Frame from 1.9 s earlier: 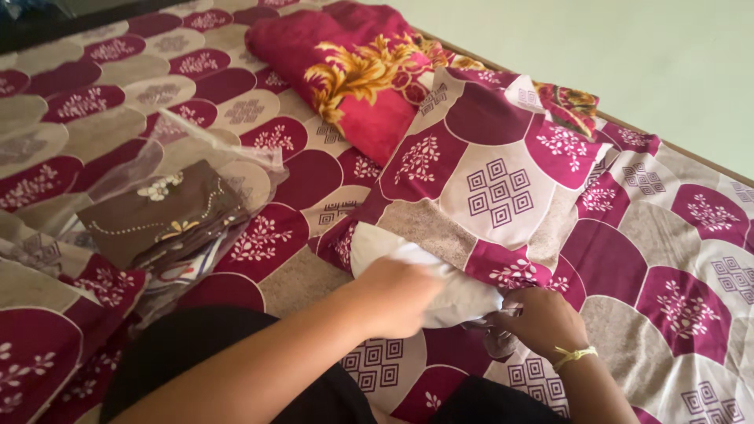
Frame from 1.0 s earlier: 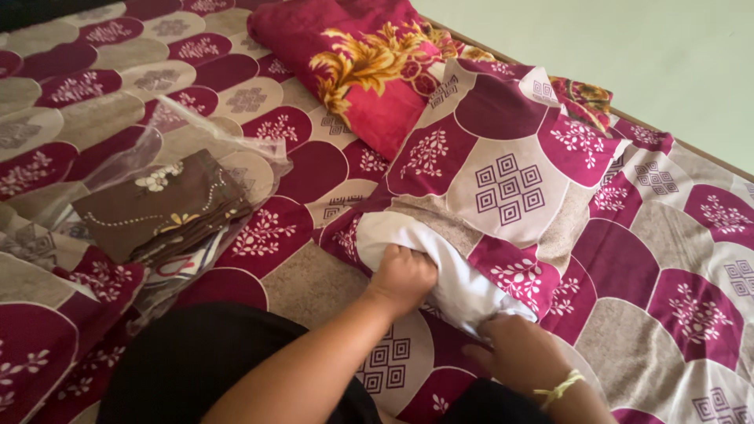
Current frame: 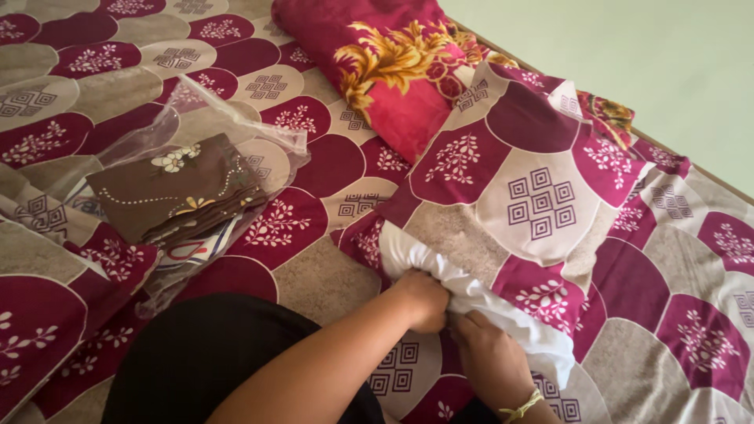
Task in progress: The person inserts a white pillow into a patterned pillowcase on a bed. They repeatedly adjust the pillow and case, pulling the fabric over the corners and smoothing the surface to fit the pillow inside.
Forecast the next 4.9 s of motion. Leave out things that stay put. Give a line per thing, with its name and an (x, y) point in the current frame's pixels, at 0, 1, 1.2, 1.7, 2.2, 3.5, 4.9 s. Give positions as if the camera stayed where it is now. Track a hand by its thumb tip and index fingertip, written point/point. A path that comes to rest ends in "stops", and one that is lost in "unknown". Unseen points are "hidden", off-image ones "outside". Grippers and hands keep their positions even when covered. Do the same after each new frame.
white pillow: (474, 294) (488, 313) (484, 303) (452, 286) (448, 289) (438, 289) (433, 295)
left hand: (441, 318)/(440, 302) (456, 305)/(495, 241) (469, 282)/(483, 240) (511, 351)/(508, 342) (495, 388)/(512, 355) outside/(511, 395) (521, 413)/(503, 385)
right hand: (459, 334)/(455, 326) (531, 339)/(562, 252) (534, 302)/(565, 265) (553, 304)/(559, 281) (549, 311)/(558, 284) (549, 307)/(576, 274) (513, 333)/(551, 280)

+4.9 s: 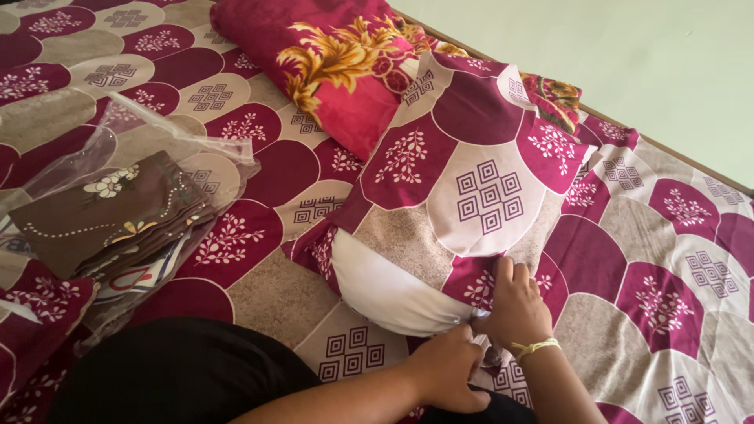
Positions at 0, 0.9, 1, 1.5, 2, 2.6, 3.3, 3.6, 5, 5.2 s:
white pillow: (391, 294) (344, 243) (333, 208) (196, 134) (188, 154) (269, 153) (275, 129) (300, 179) (290, 225) (290, 225)
maroon and beige patterned pillowcase: (471, 191) (457, 163) (454, 147) (377, 179) (377, 181) (443, 221) (468, 219) (485, 244) (472, 237) (472, 237)
left hand: (484, 402)/(466, 377) (469, 285)/(451, 280) (454, 243)/(438, 242) (232, 157)/(199, 181) (256, 171)/(178, 198) (262, 168)/(267, 182) (287, 160)/(296, 172) (319, 212)/(311, 209) (376, 209)/(338, 174) (374, 201)/(336, 167)
right hand: (471, 323)/(502, 267) (482, 284)/(494, 260) (500, 269)/(509, 249) (547, 259)/(547, 261) (515, 264)/(507, 263) (651, 266)/(643, 254) (606, 276)/(593, 275) (699, 309)/(725, 317) (471, 250)/(487, 218) (464, 258)/(487, 224)

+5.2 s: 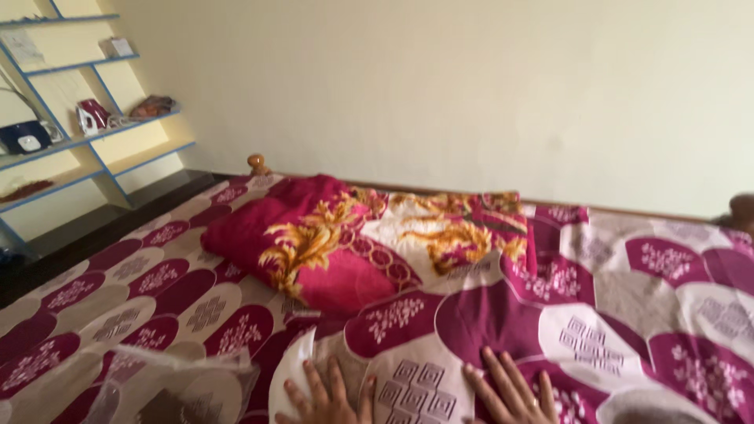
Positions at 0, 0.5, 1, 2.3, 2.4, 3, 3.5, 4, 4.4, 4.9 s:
white pillow: (292, 377) (292, 377) (292, 377) (292, 377) (292, 377) (292, 377) outside (325, 422) (365, 408) (452, 412)
maroon and beige patterned pillowcase: (474, 359) (474, 359) (474, 359) (474, 359) (474, 359) (474, 359) (480, 383) (485, 383) (496, 373) outside
left hand: (368, 370)/(327, 348) (375, 373)/(335, 351) (377, 374)/(340, 353) (378, 359)/(358, 334) (325, 346)/(302, 334) (273, 412)/(269, 413) (305, 413)/(314, 421) (325, 406)/(348, 414) (346, 389)/(377, 386) (371, 341)/(384, 331)
right hand: (468, 406)/(472, 364) (472, 410)/(472, 354) (473, 403)/(484, 350) (465, 416)/(461, 368) (467, 419)/(463, 368) (469, 419)/(467, 369) (469, 418)/(468, 369) (476, 414)/(475, 365) (519, 388)/(517, 350) (494, 333)/(500, 318)

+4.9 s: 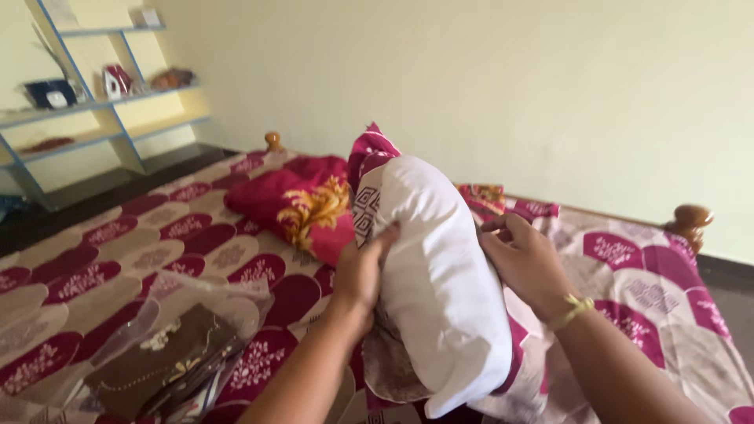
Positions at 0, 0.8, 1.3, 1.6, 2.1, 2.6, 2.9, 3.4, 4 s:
white pillow: (442, 283) (429, 267) (419, 287) (472, 298) (472, 299) (464, 283) (469, 331) (475, 318) (460, 296)
maroon and beige patterned pillowcase: (518, 347) (357, 289) (480, 344) (396, 315) (406, 298) (387, 307) (399, 325) (405, 352) (479, 370)
left hand: (391, 231)/(398, 233) (381, 204)/(346, 187) (390, 207)/(375, 167) (410, 236)/(402, 214) (395, 171)/(400, 175) (390, 175)/(383, 162) (403, 205)/(396, 209) (429, 233)/(423, 239) (392, 176)/(388, 181)
right hand: (478, 236)/(485, 232) (501, 242)/(499, 257) (496, 254)/(488, 256) (467, 194)/(471, 162) (427, 256)/(426, 220) (459, 162)/(457, 129) (422, 275)/(418, 254) (411, 256)/(415, 235) (402, 261)/(388, 238)

